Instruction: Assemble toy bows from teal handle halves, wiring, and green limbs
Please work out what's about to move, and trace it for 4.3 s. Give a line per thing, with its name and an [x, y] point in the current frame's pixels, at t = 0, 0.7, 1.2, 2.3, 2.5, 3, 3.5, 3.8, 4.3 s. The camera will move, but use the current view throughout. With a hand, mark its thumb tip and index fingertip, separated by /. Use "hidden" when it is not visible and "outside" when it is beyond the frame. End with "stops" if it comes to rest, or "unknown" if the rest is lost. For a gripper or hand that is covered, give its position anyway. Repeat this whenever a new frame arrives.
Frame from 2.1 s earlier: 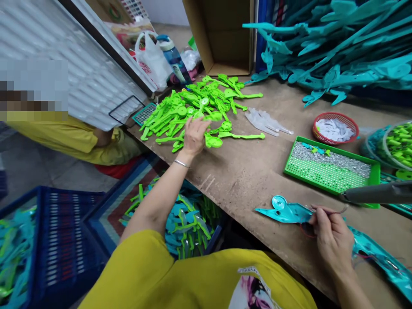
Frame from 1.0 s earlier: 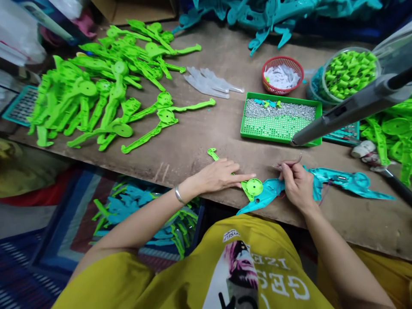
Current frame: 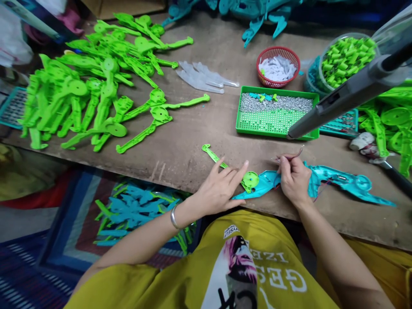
thin red and black wire: [292, 156] [238, 157] [237, 162] [238, 165] [238, 165] [237, 162] [237, 164] [234, 169] [231, 171]
left hand: [249, 206]/[251, 166] [232, 171]/[232, 171] [221, 175]/[220, 165] [230, 172]/[227, 167] [231, 172]/[228, 164] [236, 172]/[230, 167] [235, 172]/[230, 166] [236, 173]/[230, 165] [236, 173]/[228, 168]
right hand: [282, 158]/[277, 159] [234, 167]/[234, 169] [235, 170]/[240, 175] [238, 172]/[239, 176] [238, 172]/[240, 176] [238, 171]/[238, 170] [242, 174]/[237, 170] [240, 178]/[233, 173] [238, 176]/[232, 169]

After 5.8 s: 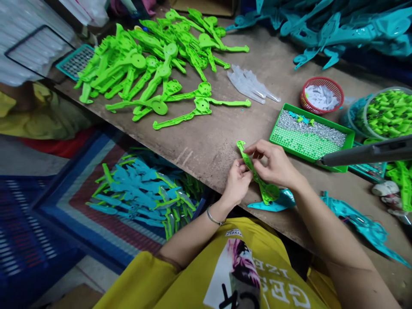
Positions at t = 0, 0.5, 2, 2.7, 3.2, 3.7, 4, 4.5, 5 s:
thin red and black wire: [249, 158] hidden [246, 160] [246, 160] [247, 161] [247, 161] [251, 164] [257, 170] [262, 182]
right hand: [255, 162]/[243, 157] [249, 160]/[241, 161] [251, 160]/[243, 160] [243, 163]/[236, 161] [248, 158]/[244, 156] [248, 158]/[245, 158] [251, 169]/[241, 158] [267, 162]/[261, 149] [266, 195]/[266, 190]

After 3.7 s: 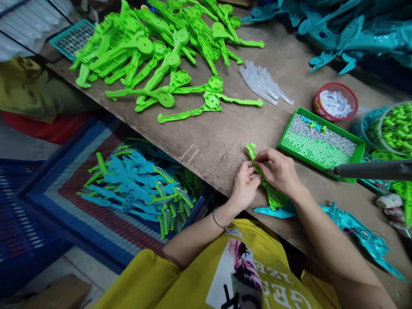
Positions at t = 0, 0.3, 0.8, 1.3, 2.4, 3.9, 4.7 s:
teal bow handle half: [334, 216] [334, 216] [334, 216] [334, 216] [334, 216] [342, 222] [341, 221]
thin red and black wire: [257, 165] [261, 168] [267, 175] [271, 188] [274, 189] [291, 197] [290, 196]
left hand: [262, 177]/[259, 167] [262, 176]/[258, 166] [267, 175]/[259, 167] [272, 180]/[260, 166] [277, 188]/[254, 154] [287, 216]/[293, 200] [284, 213]/[293, 199]
right hand: [259, 162]/[256, 161] [261, 173]/[252, 161] [280, 168]/[274, 154] [274, 201]/[275, 196] [282, 195]/[279, 197] [296, 197]/[292, 198] [295, 198]/[292, 200]

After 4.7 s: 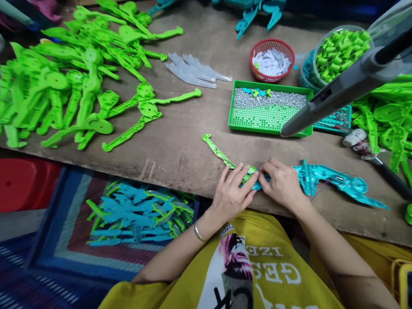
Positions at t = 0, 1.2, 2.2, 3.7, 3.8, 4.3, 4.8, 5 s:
teal bow handle half: [308, 177] [314, 173] [323, 175] [298, 174] stops
thin red and black wire: [259, 172] [263, 171] [274, 170] [270, 170] stops
translucent blade insert: hidden hidden hidden [179, 158] [181, 158] [212, 159] [220, 159] [221, 159]
left hand: [254, 190]/[258, 174] [256, 188]/[264, 172] [256, 188]/[264, 173] [178, 146]/[169, 140] [179, 147]/[172, 142] [206, 154]/[198, 142] [218, 155]/[198, 132] [218, 155]/[199, 132]
right hand: [261, 172]/[262, 175] [277, 173]/[268, 174] [291, 172]/[283, 173] stops

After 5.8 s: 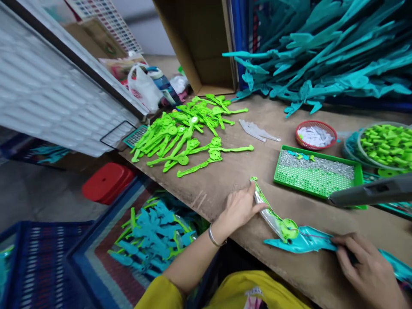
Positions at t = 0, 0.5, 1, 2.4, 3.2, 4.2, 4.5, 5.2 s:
translucent blade insert: [266, 215] [264, 214] [264, 214] [259, 200] [264, 211] [263, 211] [263, 207] [265, 205]
smooth green limb cover: hidden hidden [211, 127] [264, 196] [270, 208] [271, 208] [272, 207] [277, 206]
left hand: [265, 204]/[255, 184] [235, 156]/[233, 149] [221, 129]/[217, 125] [249, 173]/[251, 170] [252, 178]/[254, 172] [262, 184]/[259, 182] [290, 227]/[281, 219] [303, 242]/[287, 218]

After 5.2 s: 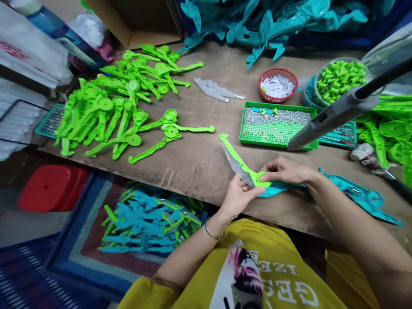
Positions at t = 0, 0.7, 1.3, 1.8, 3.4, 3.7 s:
gray electric screwdriver: [335, 115] [335, 115] [329, 92] [305, 107] [312, 165] [310, 111]
left hand: [265, 188]/[254, 173] [247, 159]/[235, 155] [246, 159]/[234, 154] [245, 158]/[234, 154] [244, 157]/[234, 155] [239, 153]/[234, 155]
right hand: [260, 181]/[260, 183] [266, 171]/[274, 172] [283, 115]/[291, 103] [270, 114]/[277, 112] [261, 172]/[263, 161] [273, 113]/[281, 108]

